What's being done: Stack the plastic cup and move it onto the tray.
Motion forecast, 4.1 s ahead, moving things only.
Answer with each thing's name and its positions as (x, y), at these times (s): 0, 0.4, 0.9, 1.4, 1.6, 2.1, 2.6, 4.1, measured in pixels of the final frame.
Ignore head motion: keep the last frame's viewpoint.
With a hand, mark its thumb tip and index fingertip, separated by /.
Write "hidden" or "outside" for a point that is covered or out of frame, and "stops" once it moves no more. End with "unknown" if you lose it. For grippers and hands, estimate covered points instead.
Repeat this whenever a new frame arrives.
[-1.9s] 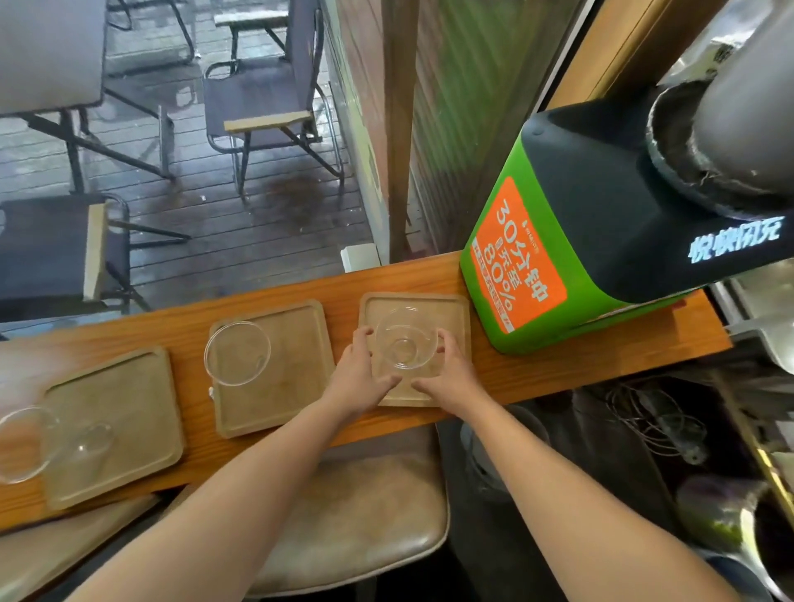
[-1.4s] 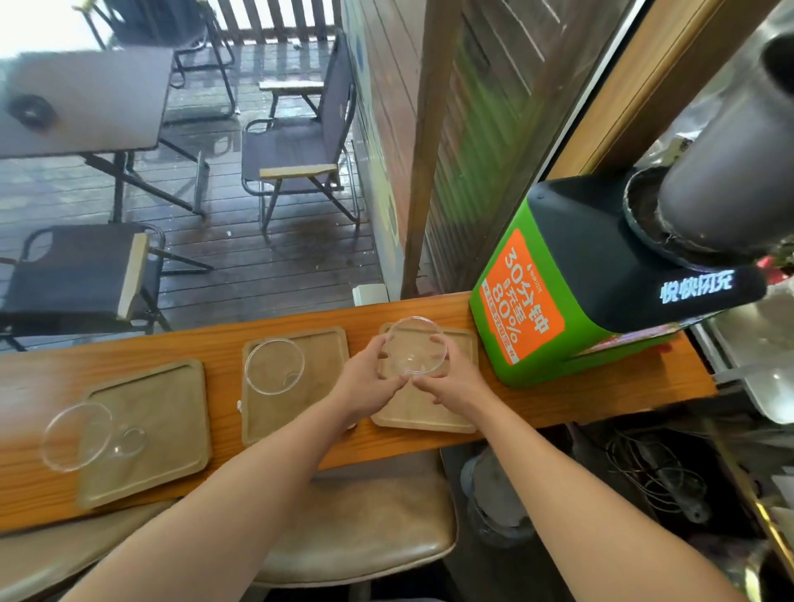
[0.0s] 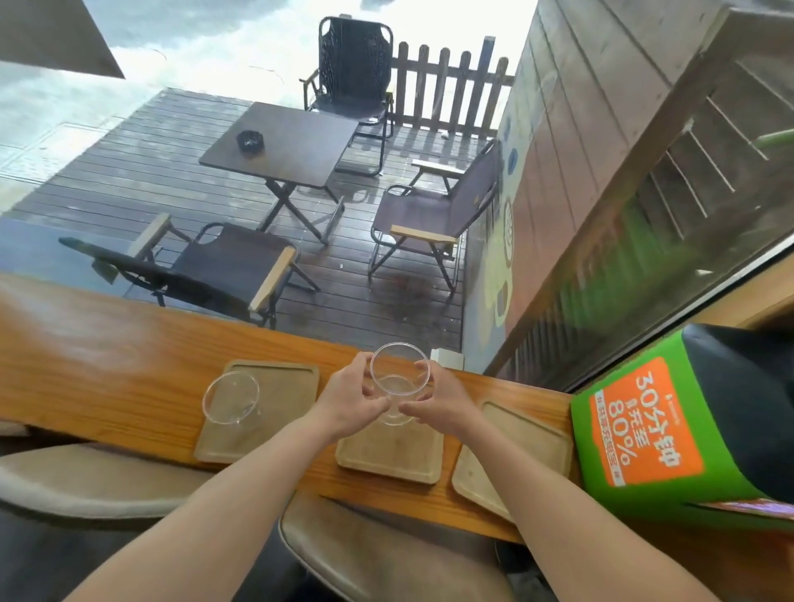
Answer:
clear plastic cup: (399, 374) (397, 390) (393, 398) (392, 399) (393, 398) (393, 400) (393, 398) (263, 344)
clear plastic cup: (395, 403) (395, 403) (395, 403) (395, 403) (395, 403) (395, 403) (392, 401) (259, 352)
left hand: (394, 399)/(387, 362) (390, 411)/(380, 379) (388, 416)/(376, 381) (385, 415)/(377, 382) (385, 416)/(376, 383) (382, 431)/(371, 387) (395, 420)/(384, 388) (263, 374)/(252, 349)
right hand: (396, 407)/(412, 365) (392, 418)/(410, 383) (392, 421)/(406, 388) (392, 420)/(405, 389) (390, 420)/(406, 386) (397, 434)/(424, 385) (386, 418)/(403, 388) (252, 386)/(267, 357)

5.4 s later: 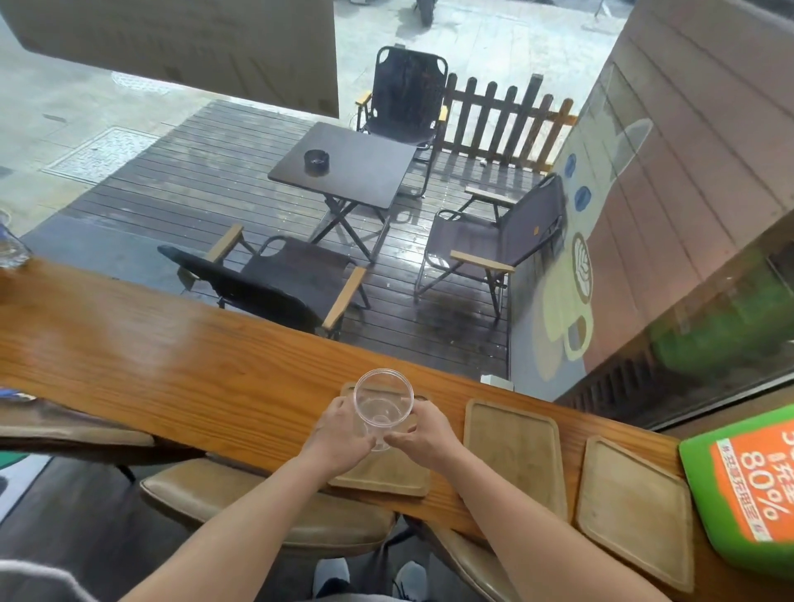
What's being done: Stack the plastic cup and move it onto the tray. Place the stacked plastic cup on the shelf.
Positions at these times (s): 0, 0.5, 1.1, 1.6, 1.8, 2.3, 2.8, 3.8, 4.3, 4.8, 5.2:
clear plastic cup: (383, 401) (375, 421) (374, 423) (375, 410) (400, 406) (583, 491) outside outside outside outside outside
clear plastic cup: (383, 407) (375, 424) (374, 424) (374, 412) (399, 408) (581, 504) outside outside outside outside outside
clear plastic cup: (380, 426) (380, 426) (380, 426) (375, 418) (398, 413) (565, 504) outside outside outside outside outside
left hand: (379, 431)/(368, 395) (364, 443)/(356, 396) (370, 451)/(358, 395) (375, 437)/(374, 389) (395, 436)/(401, 384) (576, 527)/(559, 457) outside outside outside outside outside
right hand: (382, 433)/(382, 409) (381, 443)/(395, 402) (376, 461)/(395, 402) (358, 430)/(388, 392) (383, 433)/(412, 389) (551, 524)/(604, 479) outside outside outside outside outside

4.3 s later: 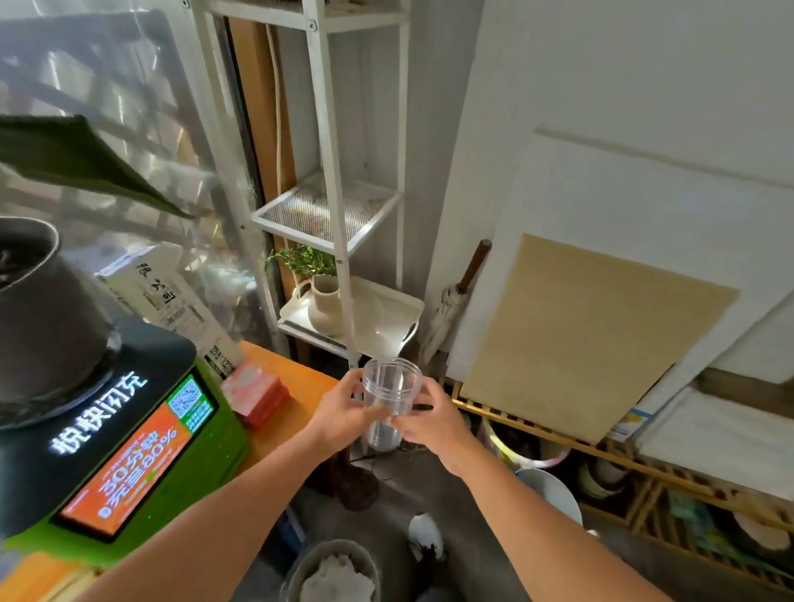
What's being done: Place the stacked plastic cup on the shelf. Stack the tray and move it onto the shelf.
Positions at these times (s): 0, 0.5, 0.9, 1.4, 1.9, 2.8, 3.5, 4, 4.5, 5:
clear plastic cup: (391, 393) (418, 309) (398, 305) (389, 306) (389, 314) (393, 318) (393, 318) hidden hidden hidden
clear plastic cup: (388, 402) (419, 313) (399, 307) (389, 308) (389, 315) (392, 322) (392, 322) hidden hidden hidden
clear plastic cup: (387, 412) (420, 318) (400, 308) (390, 309) (390, 317) (391, 325) (391, 325) hidden hidden hidden
left hand: (397, 411)/(379, 373) (430, 315)/(404, 304) (411, 314)/(386, 302) (398, 317)/(381, 300) (394, 325)/(373, 314) (367, 378)/(360, 377) outside outside outside outside
right hand: (380, 421)/(400, 381) (415, 327)/(420, 307) (403, 327)/(406, 302) (396, 322)/(397, 302) (399, 329)/(399, 311) (382, 361)/(388, 362) outside outside outside outside

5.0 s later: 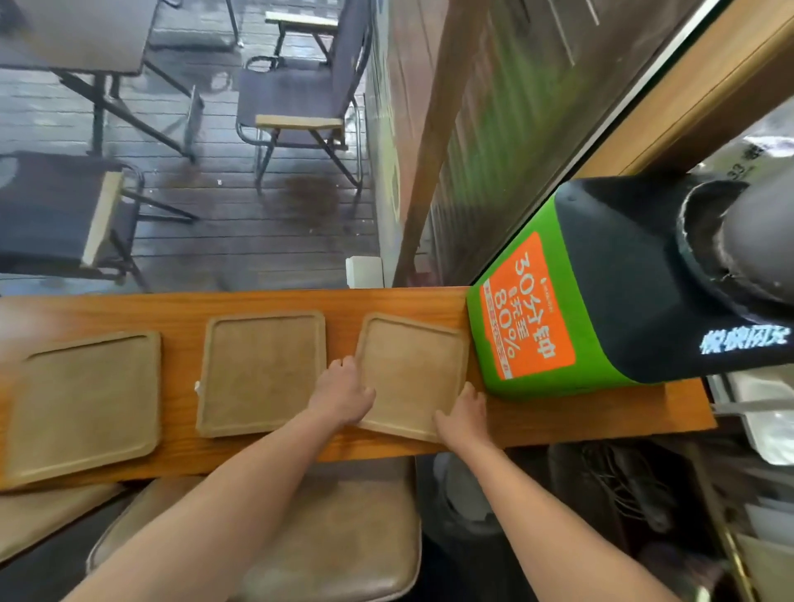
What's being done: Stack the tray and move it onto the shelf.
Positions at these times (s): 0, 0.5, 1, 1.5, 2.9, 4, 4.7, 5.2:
light square wooden tray: (409, 377) (406, 384) (349, 351) (272, 357) (98, 393) (90, 399) (80, 402) (80, 402)
left hand: (372, 385)/(357, 364) (369, 379)/(350, 366) (308, 357)/(285, 343) (219, 371)/(196, 363) (22, 419)/(16, 415) (44, 409)/(27, 389) (210, 383)/(199, 364) (232, 369)/(204, 359)
right hand: (436, 411)/(469, 384) (437, 395)/(462, 400) (384, 358)/(410, 358) (300, 361)/(333, 352) (105, 397)/(164, 372) (115, 410)/(168, 384) (296, 387)/(324, 373) (300, 362)/(336, 358)

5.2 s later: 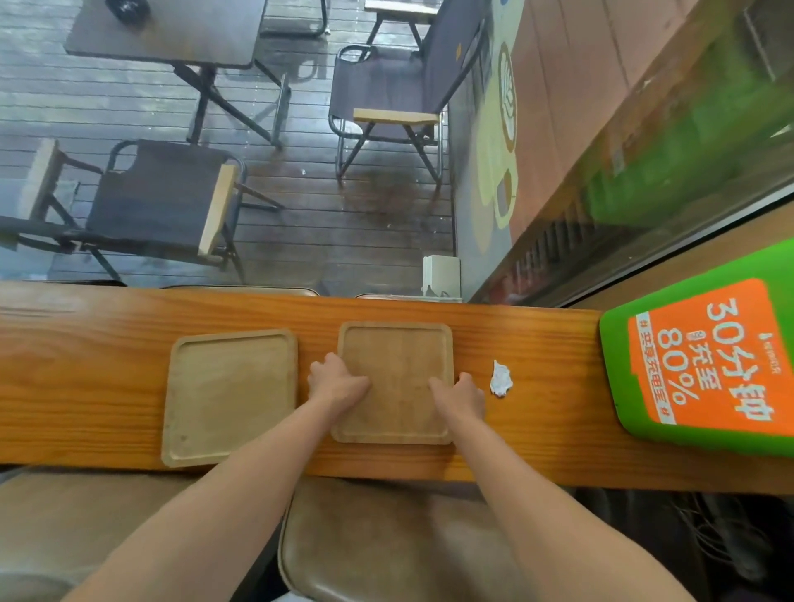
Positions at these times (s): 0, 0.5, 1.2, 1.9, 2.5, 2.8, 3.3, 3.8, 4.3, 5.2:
square wooden tray: (393, 382) (378, 379) (245, 384) (240, 393) (231, 397) (228, 398) (218, 401) (208, 406) (223, 399) (237, 395)
left hand: (367, 378)/(335, 364) (336, 373)/(313, 358) (175, 386)/(168, 366) (179, 391)/(169, 377) (180, 393)/(177, 381) (181, 396)/(178, 384) (176, 394)/(184, 390) (204, 393)/(202, 398) (183, 422)/(160, 399) (218, 399)/(203, 402)
right hand: (433, 378)/(460, 375) (414, 376)/(436, 377) (253, 387)/(294, 378) (248, 388)/(298, 380) (237, 386)/(297, 378) (240, 394)/(300, 378) (251, 399)/(290, 385) (249, 398)/(263, 396) (253, 434)/(300, 409) (247, 402)/(300, 397)

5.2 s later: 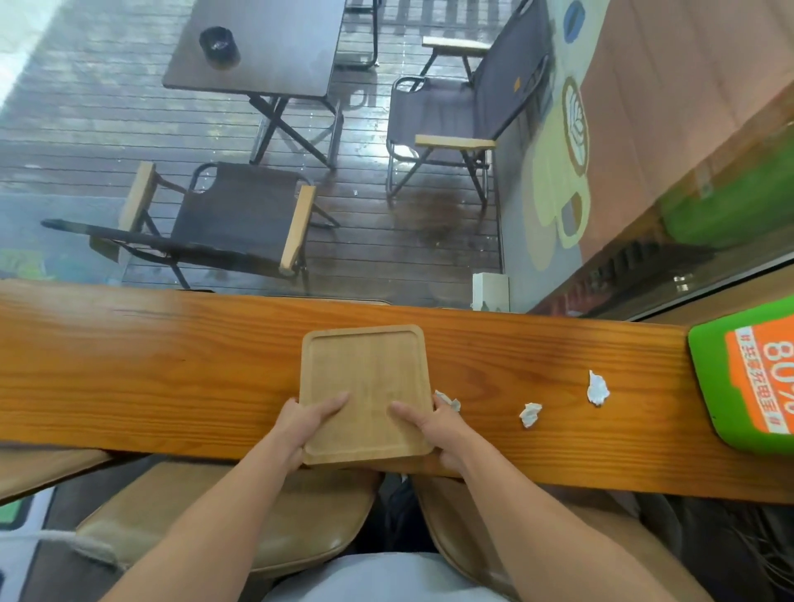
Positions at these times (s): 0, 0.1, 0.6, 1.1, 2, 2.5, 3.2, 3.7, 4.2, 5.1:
light square wooden tray: hidden hidden (387, 436) outside outside outside outside outside outside outside
square wooden tray: (366, 393) (369, 378) (413, 363) outside outside outside outside outside outside outside
square wooden tray: hidden hidden (389, 434) outside outside outside outside outside outside outside
left hand: (353, 397)/(325, 400) (357, 389)/(329, 381) (392, 340)/(373, 338) (683, 546)/(602, 499) outside outside outside outside outside outside
right hand: (387, 399)/(412, 399) (393, 386)/(415, 383) (457, 369)/(462, 393) outside outside outside outside outside outside outside

